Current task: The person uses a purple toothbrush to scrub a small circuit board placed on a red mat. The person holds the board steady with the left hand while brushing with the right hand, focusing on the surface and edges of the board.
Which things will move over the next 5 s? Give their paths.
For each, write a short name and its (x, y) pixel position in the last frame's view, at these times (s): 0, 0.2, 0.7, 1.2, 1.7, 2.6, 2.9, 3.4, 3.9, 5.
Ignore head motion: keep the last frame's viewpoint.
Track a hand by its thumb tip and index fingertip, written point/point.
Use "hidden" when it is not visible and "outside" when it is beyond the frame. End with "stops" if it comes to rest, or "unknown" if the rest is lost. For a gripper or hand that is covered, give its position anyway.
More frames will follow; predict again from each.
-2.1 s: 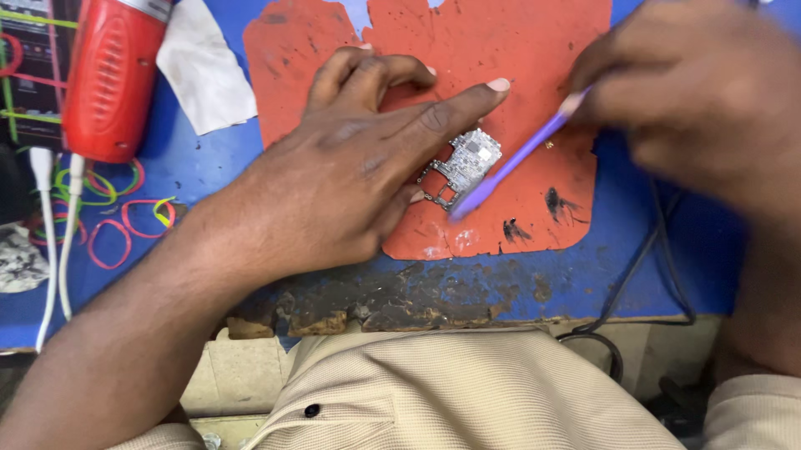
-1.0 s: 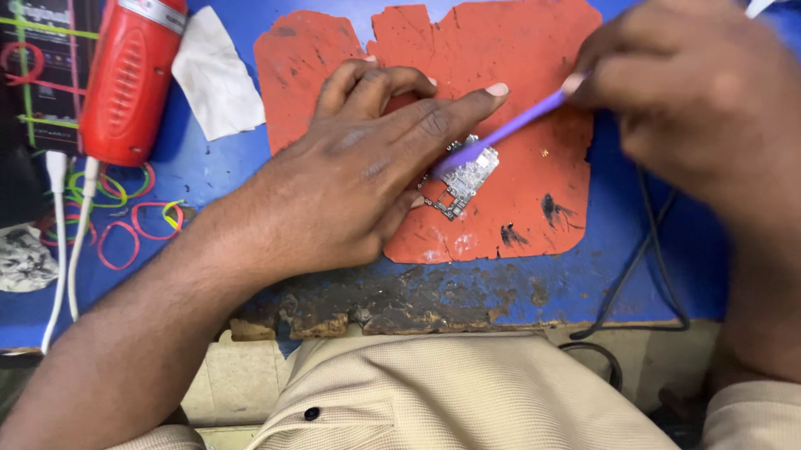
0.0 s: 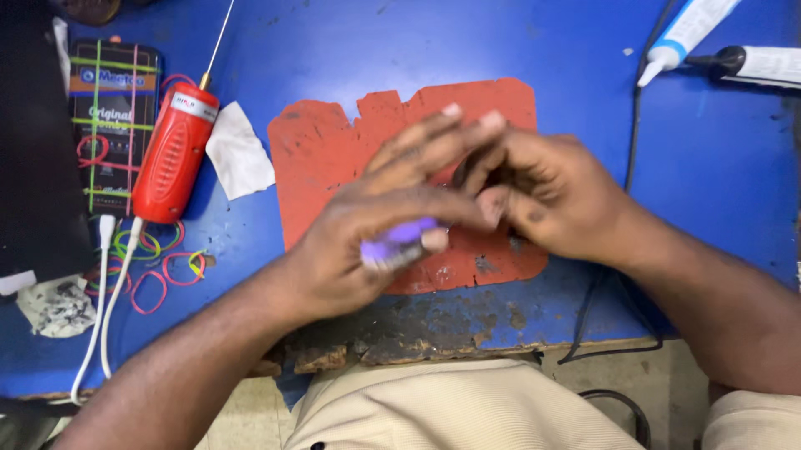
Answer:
purple toothbrush: (419, 229) (408, 172) (399, 204) (395, 212) (403, 209) (395, 167) (395, 169) (389, 170) (401, 195) (394, 209)
left hand: (445, 249)/(476, 217) (406, 197)/(410, 169) (378, 199)/(374, 190) (382, 195)/(379, 190) (397, 186)/(397, 180) (383, 161)/(376, 163) (381, 169)/(374, 167) (387, 168)/(379, 163) (388, 186)/(385, 179) (369, 204)/(374, 194)
right hand: (482, 193)/(471, 172) (511, 134)/(509, 117) (510, 137)/(496, 134) (493, 171)/(458, 164) (494, 177)/(457, 168) (491, 178)/(462, 168) (487, 177)/(456, 167) (496, 175)/(466, 165) (497, 179)/(464, 166) (501, 179)/(466, 165)

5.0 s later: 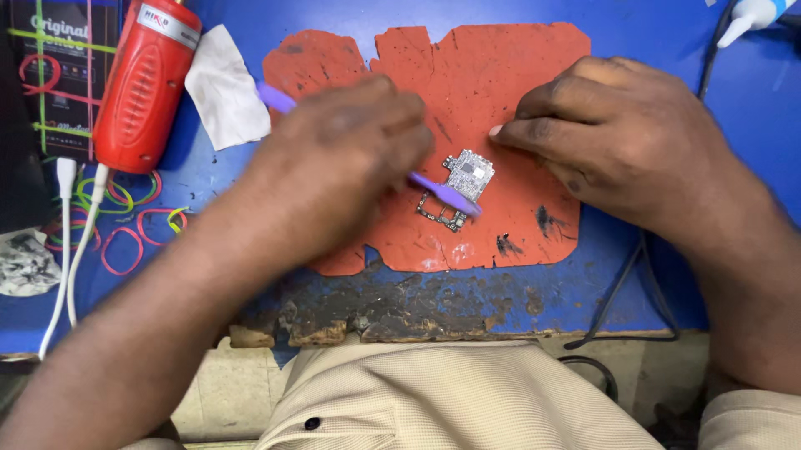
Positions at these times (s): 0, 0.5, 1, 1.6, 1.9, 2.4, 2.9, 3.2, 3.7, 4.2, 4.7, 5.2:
purple toothbrush: (417, 179) (430, 196) (411, 198) (420, 188) (422, 181) (403, 149) (430, 141) (438, 141) (428, 149) (413, 152) (433, 189) (407, 174)
left hand: (387, 171)/(396, 160) (410, 179)/(399, 180) (392, 181)/(381, 182) (403, 168)/(400, 165) (408, 154)/(403, 155) (396, 144)/(391, 138) (405, 126)/(397, 129) (408, 132)/(399, 132) (428, 133)/(417, 130) (404, 156)/(395, 148) (422, 169)/(413, 163) (399, 165)/(388, 160)

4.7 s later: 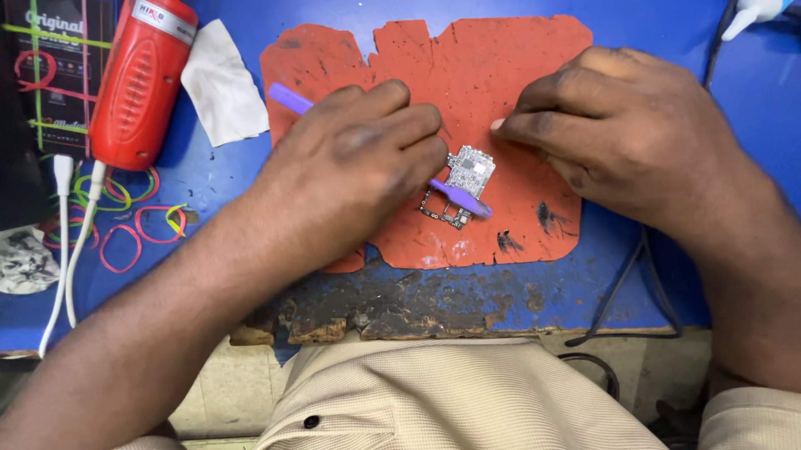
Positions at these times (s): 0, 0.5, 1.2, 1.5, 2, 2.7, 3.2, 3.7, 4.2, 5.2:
purple toothbrush: (434, 184) (407, 169) (428, 181) (428, 182) (409, 161) (433, 203) (398, 179) (435, 188) (419, 156) (447, 162)
left hand: (423, 163)/(414, 158) (400, 159)/(388, 154) (398, 161)/(399, 155) (397, 161)/(397, 158) (400, 158)/(394, 149) (417, 183)/(408, 180) (384, 174)/(386, 169) (418, 169)/(413, 167) (411, 149)/(410, 142) (424, 145)/(421, 145)
right hand: (541, 144)/(510, 124) (540, 143)/(507, 126) (538, 151)/(503, 133) (542, 154)/(501, 134) (536, 154)/(502, 133) (540, 149)/(504, 133) (542, 161)/(491, 141) (533, 172)/(488, 150) (528, 169)/(488, 150) (524, 167)/(486, 150)

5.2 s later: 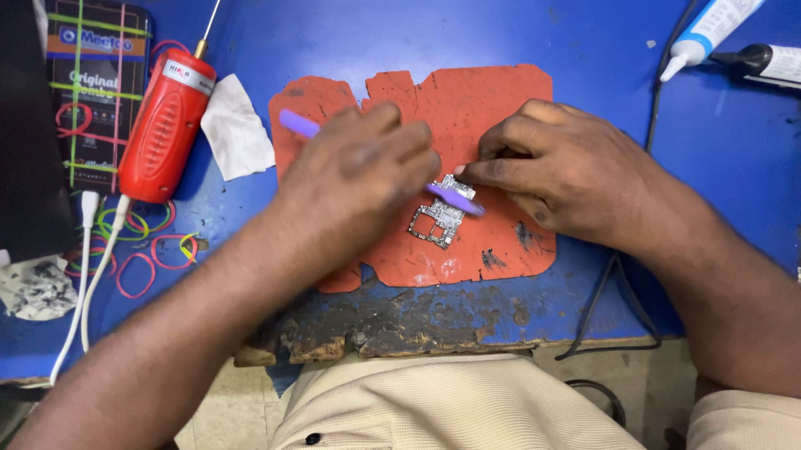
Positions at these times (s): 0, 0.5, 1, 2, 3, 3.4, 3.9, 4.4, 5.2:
purple toothbrush: (432, 189) (425, 175) (406, 160) (427, 186) (429, 207) (421, 193) (419, 186) (419, 174) (435, 181)
left hand: (411, 174)/(409, 175) (405, 166)/(403, 161) (395, 157)/(389, 155) (405, 178)/(407, 170) (412, 191)/(409, 187) (405, 184)/(405, 179) (408, 177)/(407, 172) (406, 169)/(409, 160) (411, 171)/(409, 168)
right hand: (501, 192)/(466, 178) (500, 192)/(466, 178) (501, 190)/(466, 176) (496, 182)/(471, 161) stops

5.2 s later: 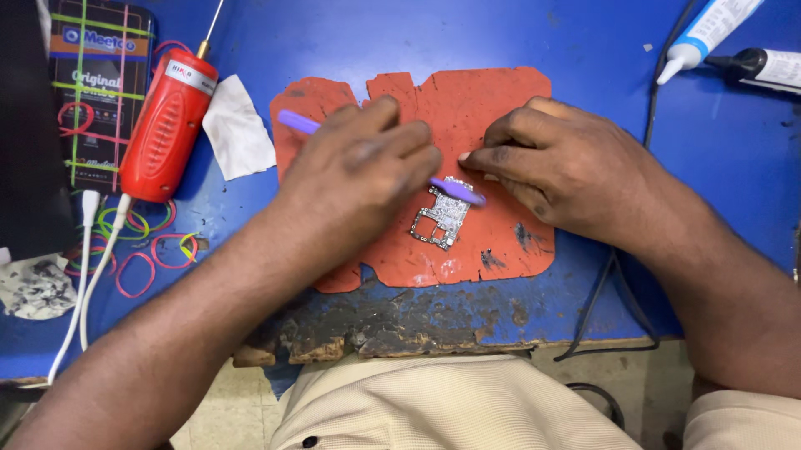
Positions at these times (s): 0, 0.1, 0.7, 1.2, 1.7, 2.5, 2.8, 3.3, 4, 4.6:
purple toothbrush: (434, 183) (436, 186) (454, 196) (413, 181) (442, 215) (411, 201) (413, 208) (419, 229) (394, 202) (404, 182)
left hand: (410, 172)/(408, 170) (418, 178)/(410, 176) (427, 188)/(439, 174) (400, 180)/(398, 178) (409, 198)/(404, 196) (394, 199)/(395, 194) (396, 206)/(402, 200) (394, 214)/(398, 211) (389, 197)/(386, 195) (396, 184)/(393, 179)
right hand: (494, 184)/(472, 163) (495, 181)/(471, 163) (496, 184)/(473, 163) (494, 186)/(476, 165) (496, 185)/(472, 165) (497, 185)/(472, 167) (496, 186)/(473, 166) (506, 204)/(451, 182) (478, 220)/(455, 183) (483, 213)/(455, 184)

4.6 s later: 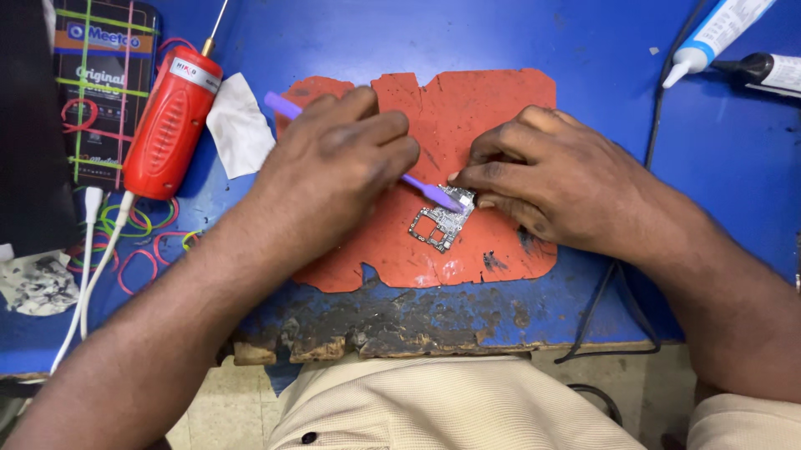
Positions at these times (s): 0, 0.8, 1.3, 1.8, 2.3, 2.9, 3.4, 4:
purple toothbrush: (408, 180) (437, 192) (433, 178) (422, 166) (443, 177) (420, 168) (520, 168) (532, 133)
small circuit board: (442, 217) (443, 218) (443, 216) (447, 215) (449, 216) (450, 218) (450, 218) (442, 180)
left hand: (400, 181)/(397, 177) (417, 183)/(412, 183) (409, 166)/(402, 164) (404, 160)/(401, 160) (423, 169)/(420, 167) (373, 168)/(408, 160) (463, 206)/(465, 139) (425, 213)/(424, 133)
right hand: (487, 211)/(459, 183) (497, 204)/(463, 180) (486, 208)/(466, 177) (505, 199)/(466, 174) (507, 194)/(471, 168) (489, 193)/(471, 166) (549, 166)/(529, 165) (569, 116)/(567, 94)

